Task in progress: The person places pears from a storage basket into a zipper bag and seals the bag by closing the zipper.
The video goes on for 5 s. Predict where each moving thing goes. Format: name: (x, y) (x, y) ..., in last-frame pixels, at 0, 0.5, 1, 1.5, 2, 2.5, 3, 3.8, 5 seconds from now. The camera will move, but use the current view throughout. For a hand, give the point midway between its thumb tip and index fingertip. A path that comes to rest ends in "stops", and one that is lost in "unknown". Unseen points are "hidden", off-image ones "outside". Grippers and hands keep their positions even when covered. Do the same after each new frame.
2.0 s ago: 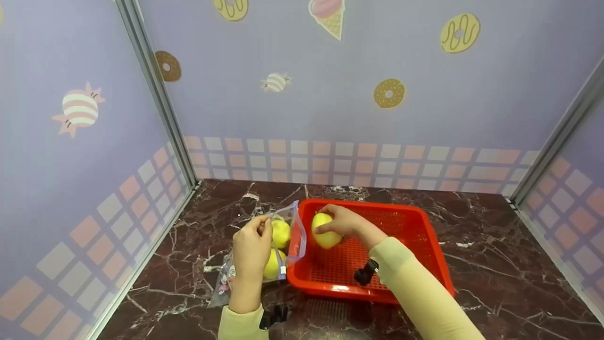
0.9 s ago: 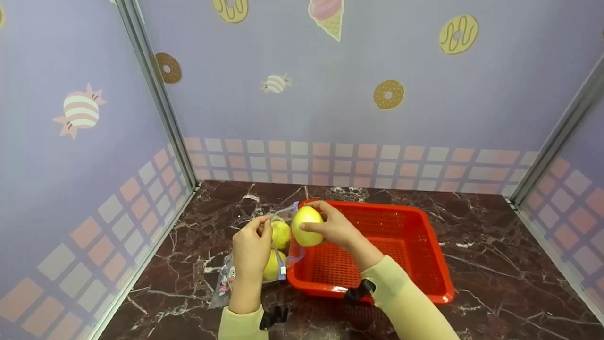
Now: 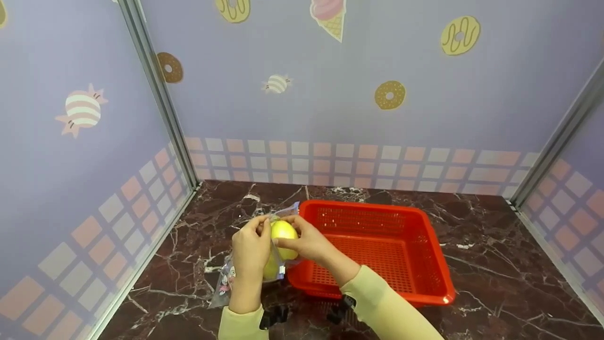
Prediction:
yellow pear: (284, 239) (271, 269) (271, 269) (271, 269) hidden hidden hidden hidden hidden
clear zipper bag with purple seal: (269, 257) (269, 255) (270, 253) (270, 253) (264, 249) (247, 237) stops
left hand: (265, 214) (266, 215) (266, 215) (265, 215) (249, 210) (210, 188) (210, 188) (219, 223) (188, 214)
right hand: (273, 228) (283, 223) (297, 230) (296, 240) (289, 228) (269, 193) (269, 196) (273, 185) (290, 181)

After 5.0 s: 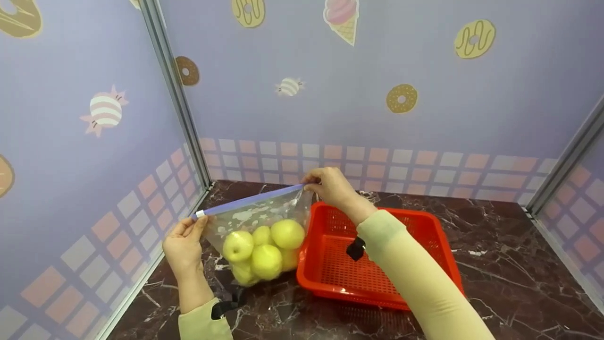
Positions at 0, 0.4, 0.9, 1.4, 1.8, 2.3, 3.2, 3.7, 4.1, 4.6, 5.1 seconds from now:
right hand: (300, 182) (299, 184) (235, 198) (208, 213) (214, 213) (220, 211) (236, 206) (248, 203) (263, 201) (277, 199) (289, 196)

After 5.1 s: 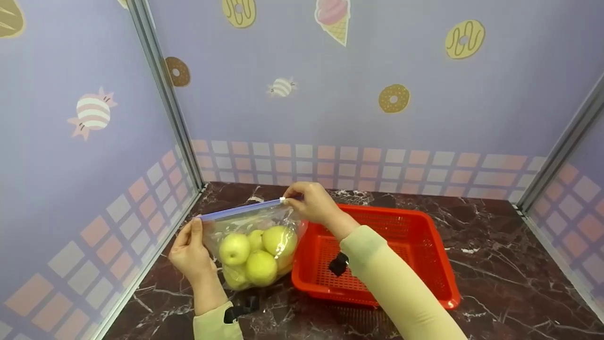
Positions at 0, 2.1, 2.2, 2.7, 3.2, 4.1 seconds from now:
clear zipper bag with purple seal: (255, 243) (255, 242) (254, 242) (248, 239) (224, 245) hidden
left hand: (195, 213) (194, 214) (194, 214) (220, 215) (264, 212) unknown
right hand: (282, 197) (265, 254) (264, 255) (249, 250) (248, 237) unknown

